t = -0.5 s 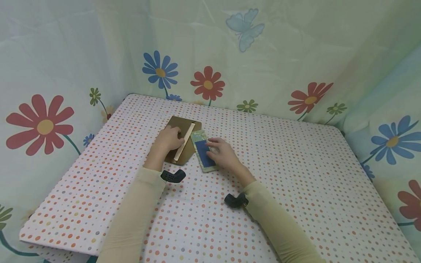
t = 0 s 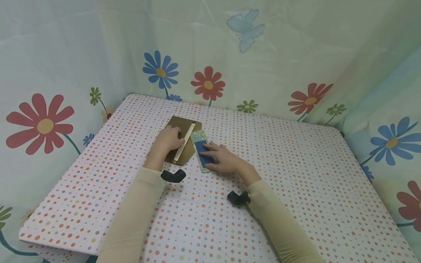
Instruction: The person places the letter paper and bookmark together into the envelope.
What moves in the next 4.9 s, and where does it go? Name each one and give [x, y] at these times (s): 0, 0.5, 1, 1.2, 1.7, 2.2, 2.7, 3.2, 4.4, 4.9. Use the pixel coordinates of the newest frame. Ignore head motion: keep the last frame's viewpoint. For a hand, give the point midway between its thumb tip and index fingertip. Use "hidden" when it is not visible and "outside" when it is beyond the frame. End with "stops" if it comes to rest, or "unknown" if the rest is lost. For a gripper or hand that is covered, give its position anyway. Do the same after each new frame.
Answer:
green letter paper with blue bookmark: [203, 152] [202, 150] [201, 149] [199, 148] [198, 142] [195, 140] [193, 139] [192, 138] [192, 141] [191, 142]
right hand: [212, 159] [208, 158] [211, 163] [210, 162] [209, 157] [208, 154] [205, 153] stops

